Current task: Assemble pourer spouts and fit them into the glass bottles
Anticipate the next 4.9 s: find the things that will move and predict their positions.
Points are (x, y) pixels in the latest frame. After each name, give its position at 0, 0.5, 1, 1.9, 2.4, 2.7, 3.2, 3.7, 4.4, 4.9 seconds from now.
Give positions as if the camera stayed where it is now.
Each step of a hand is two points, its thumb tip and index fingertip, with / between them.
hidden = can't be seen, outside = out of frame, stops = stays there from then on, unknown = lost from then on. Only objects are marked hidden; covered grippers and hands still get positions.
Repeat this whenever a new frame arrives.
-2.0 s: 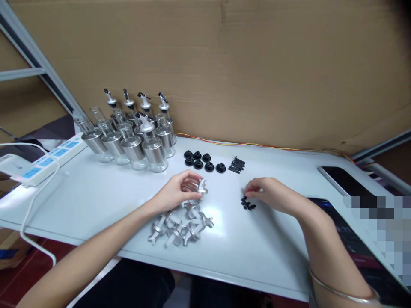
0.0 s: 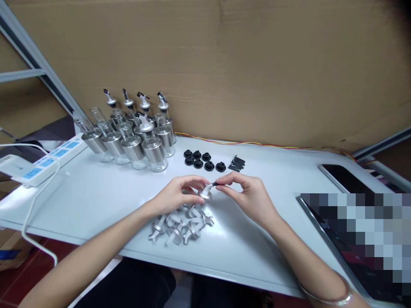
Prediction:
silver pourer spout: (206, 192) (206, 192) (205, 186) (206, 190) (207, 191) (207, 191) (207, 190) (205, 182) stops
small black spout tip: (215, 184) (215, 185) (212, 177) (212, 180) (213, 179) (212, 181) (212, 179) (210, 173) (214, 174) (216, 174)
left hand: (205, 203)/(209, 187) (205, 203)/(211, 187) (204, 197)/(205, 176) (206, 203)/(205, 184) (205, 202)/(206, 185) (204, 201)/(205, 188) (204, 196)/(207, 183) (204, 189)/(204, 172) (205, 189)/(204, 182) (205, 189)/(206, 180)
right hand: (217, 184)/(217, 186) (217, 186)/(215, 189) (216, 187)/(212, 179) (212, 195)/(213, 185) (214, 195)/(214, 186) (214, 197)/(215, 190) (214, 193)/(213, 185) (213, 189)/(210, 188) (213, 190)/(211, 191) (217, 184)/(221, 188)

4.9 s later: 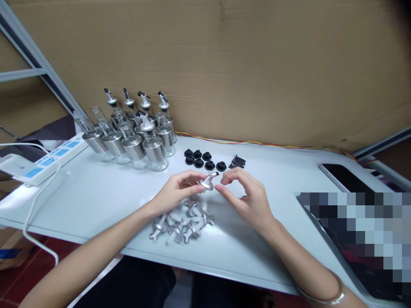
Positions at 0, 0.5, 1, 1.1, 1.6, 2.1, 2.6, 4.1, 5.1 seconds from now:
silver pourer spout: (208, 182) (209, 186) (224, 172) (220, 176) (221, 179) (229, 169) (216, 183) (222, 179) (213, 182)
small black spout tip: (217, 174) (222, 182) (237, 169) hidden hidden hidden hidden hidden hidden
black ribbed stopper: (221, 166) (221, 166) (221, 166) (221, 166) (220, 166) (224, 190) (207, 187) (209, 188) (205, 182)
right hand: (218, 184)/(222, 187) (216, 183)/(211, 184) (231, 170)/(226, 171) (226, 173)/(222, 175) (225, 173)/(219, 176) (233, 167)/(231, 173) (217, 178)/(218, 184) (225, 173)/(224, 179) (218, 184)/(220, 185)

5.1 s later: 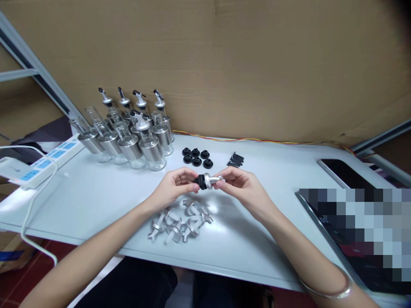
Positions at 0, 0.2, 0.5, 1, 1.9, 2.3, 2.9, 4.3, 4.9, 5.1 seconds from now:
silver pourer spout: (210, 181) (210, 183) (209, 186) (208, 188) (206, 181) (206, 178) (205, 179) (201, 183) stops
black ribbed stopper: (201, 181) (201, 183) (200, 186) (199, 187) (204, 184) (204, 182) (204, 185) (201, 189) (203, 190) (204, 191)
left hand: (200, 188)/(197, 180) (201, 189)/(198, 180) (201, 193)/(197, 184) (201, 194)/(197, 186) (202, 188)/(199, 185) (202, 188)/(199, 178) (203, 191)/(201, 184) (200, 196)/(195, 188) (202, 196)/(202, 186) (202, 199)/(207, 185)
right hand: (215, 182)/(217, 183) (211, 186)/(214, 187) (211, 188)/(210, 190) (210, 191)/(208, 192) (205, 193)/(202, 180) (209, 189)/(206, 178) (209, 192)/(204, 181) (208, 197)/(200, 188) (207, 197)/(205, 189) (208, 198)/(211, 192)

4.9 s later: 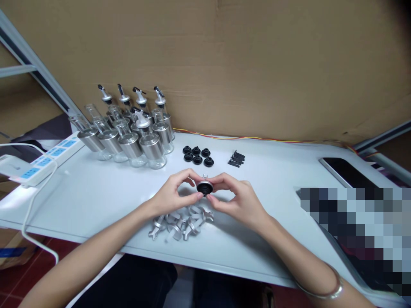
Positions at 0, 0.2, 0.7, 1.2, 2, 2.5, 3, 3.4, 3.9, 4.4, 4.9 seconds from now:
silver pourer spout: (205, 181) (205, 182) (204, 182) (204, 178) (203, 178) (204, 178) (204, 179) (204, 180) (206, 183) (210, 193) (210, 193)
small black spout tip: hidden hidden (200, 170) (200, 169) (200, 167) (200, 167) (200, 168) (201, 169) (206, 171) (212, 180) (212, 180)
black ribbed stopper: (204, 188) (205, 190) (204, 191) (203, 186) (201, 187) (202, 187) (202, 188) (202, 189) (204, 193) (206, 202) (206, 202)
thin black lever: (234, 164) (234, 164) (234, 164) (234, 164) (234, 164) (231, 164) (219, 179) (216, 190) (216, 185) (219, 188) (219, 188)
left hand: (203, 194)/(203, 185) (203, 197)/(208, 183) (203, 197)/(212, 182) (204, 195)/(209, 175) (202, 192)/(210, 180) (202, 192)/(210, 180) (202, 192)/(210, 181) (202, 193)/(210, 182) (202, 197)/(201, 159) (204, 207)/(211, 170) (203, 207)/(214, 172)
right hand: (208, 196)/(206, 187) (209, 197)/(212, 190) (204, 195)/(209, 182) (211, 185)/(206, 181) (232, 176)/(227, 166) (233, 175)/(228, 165) (226, 181)/(215, 175) (221, 188)/(212, 192) (219, 178)/(221, 180) (218, 178)/(212, 179) (218, 178)/(212, 180)

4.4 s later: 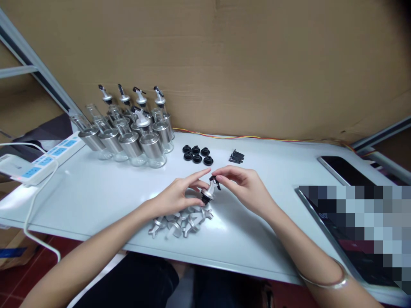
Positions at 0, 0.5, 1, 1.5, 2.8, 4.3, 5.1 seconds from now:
silver pourer spout: (210, 191) (210, 191) (210, 191) (206, 178) (203, 174) (257, 151) (234, 146)
small black spout tip: (211, 178) (212, 178) (211, 178) (205, 165) (202, 165) (263, 132) (253, 131)
black ribbed stopper: (205, 199) (205, 200) (206, 200) (203, 188) (202, 182) (251, 158) (227, 158)
thin black lever: (217, 183) (218, 183) (217, 184) (208, 167) (207, 167) (270, 135) (252, 132)
glass bottle with steel sleeve: (131, 145) (131, 145) (131, 145) (131, 145) (131, 145) (175, 155) (217, 184)
left hand: (203, 205)/(211, 168) (203, 204)/(213, 170) (203, 206)/(213, 175) (202, 195)/(205, 163) (202, 188)/(201, 175) (168, 134)/(163, 119) (226, 171)/(236, 131)
right hand: (217, 176)/(212, 177) (217, 176)/(211, 178) (214, 178)/(214, 179) (205, 192)/(203, 165) (208, 188)/(200, 174) (248, 163)/(256, 146) (227, 177)/(240, 146)

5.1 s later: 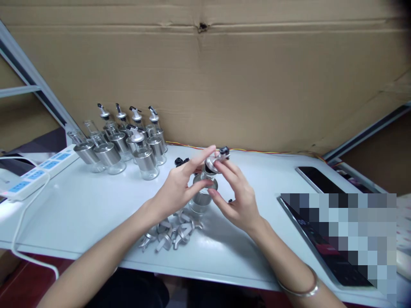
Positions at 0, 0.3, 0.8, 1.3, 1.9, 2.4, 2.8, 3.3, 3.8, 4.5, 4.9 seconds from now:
silver pourer spout: (214, 161) (214, 162) (210, 170) (210, 173) (171, 137) (114, 138) stops
small black spout tip: (225, 150) (220, 148) (209, 155) (207, 162) (159, 124) (105, 128) stops
thin black lever: (222, 151) (223, 153) (216, 157) (217, 162) (171, 122) (113, 128) stops
glass bottle with steel sleeve: (203, 193) (202, 192) (202, 195) (203, 197) (178, 167) (120, 163) (125, 159) stops
silver pourer spout: (179, 215) (179, 215) (179, 215) (179, 215) (179, 215) (179, 215) (179, 215) (179, 215) (186, 212) (184, 191) (194, 193)
silver pourer spout: (197, 225) (197, 225) (197, 225) (197, 225) (197, 225) (197, 225) (197, 225) (197, 225) (199, 222) (192, 219) (193, 218)
left hand: (211, 182)/(216, 148) (207, 183)/(218, 157) (207, 185)/(205, 174) (207, 184)/(203, 181) (174, 155)/(158, 141) (112, 148)/(105, 139) (117, 147)/(110, 137) (170, 197)/(174, 188) (184, 223)/(186, 211) (190, 203)/(190, 191) (199, 203)/(198, 190)
right hand: (212, 187)/(218, 161) (209, 185)/(211, 162) (216, 181)/(204, 169) (216, 181)/(201, 176) (229, 177)/(240, 159) (224, 176)/(228, 160) (225, 175)/(223, 162) (202, 203)/(196, 207) (198, 233)/(196, 222) (196, 225)/(195, 219) (198, 199)/(200, 194)

